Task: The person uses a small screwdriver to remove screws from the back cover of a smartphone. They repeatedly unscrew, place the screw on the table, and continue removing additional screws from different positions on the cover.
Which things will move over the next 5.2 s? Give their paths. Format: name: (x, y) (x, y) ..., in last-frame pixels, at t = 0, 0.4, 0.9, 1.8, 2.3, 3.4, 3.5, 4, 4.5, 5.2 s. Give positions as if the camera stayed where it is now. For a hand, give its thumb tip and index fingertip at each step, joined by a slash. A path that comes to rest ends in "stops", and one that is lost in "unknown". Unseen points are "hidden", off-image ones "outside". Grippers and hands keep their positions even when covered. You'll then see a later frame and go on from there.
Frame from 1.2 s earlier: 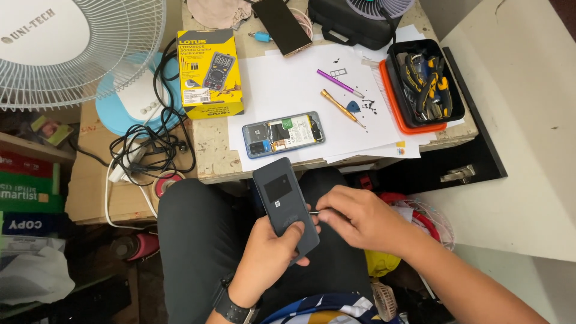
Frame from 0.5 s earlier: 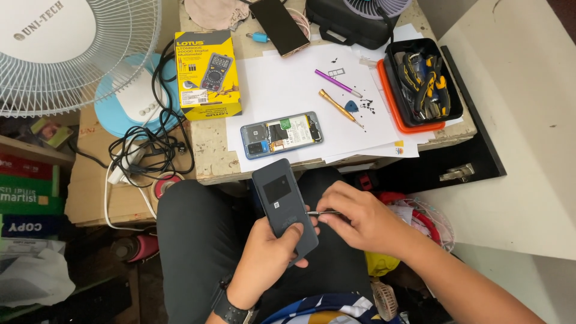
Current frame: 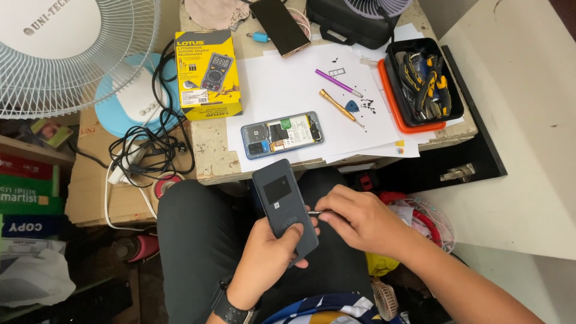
thin metal tweezer-like tool: (320, 212) (320, 212) (320, 212) (321, 214) (319, 213) (355, 169) (360, 160) hidden hidden (333, 202)
left hand: (301, 224)/(312, 212) (301, 224)/(314, 213) (302, 224)/(315, 217) (303, 226)/(317, 221) (303, 227)/(317, 219) (302, 222)/(305, 213) (301, 222)/(306, 213) (300, 226)/(307, 213) (304, 230)/(306, 200) (304, 226)/(312, 199)
right hand: (325, 214)/(318, 211) (325, 215)/(317, 211) (325, 214)/(316, 210) (325, 215)/(316, 212) (327, 213)/(319, 212) (354, 169)/(349, 171) (359, 160)/(355, 164) (387, 127)/(384, 140) (377, 118)/(390, 132) (330, 208)/(325, 195)

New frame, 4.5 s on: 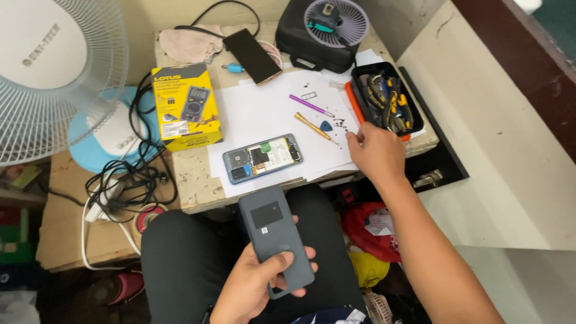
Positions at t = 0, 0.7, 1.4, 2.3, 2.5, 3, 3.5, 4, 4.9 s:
thin metal tweezer-like tool: hidden (317, 219) (315, 231) (308, 225) (308, 224) (304, 220) (305, 222) (309, 220) (311, 222)
left hand: (292, 249)/(292, 219) (291, 246)/(296, 217) (273, 232)/(297, 215) (289, 241)/(306, 231) (290, 242)/(306, 231) (290, 241)/(305, 231) (286, 239)/(306, 231) (288, 239)/(307, 233) (289, 239)/(308, 235)
right hand: (350, 136)/(363, 148) (314, 225)/(309, 213) (315, 235)/(307, 223) (310, 229)/(305, 224) (310, 228)/(304, 223) (308, 225)/(300, 222) (313, 221)/(303, 216) (313, 224)/(309, 223) (319, 223)/(310, 216)

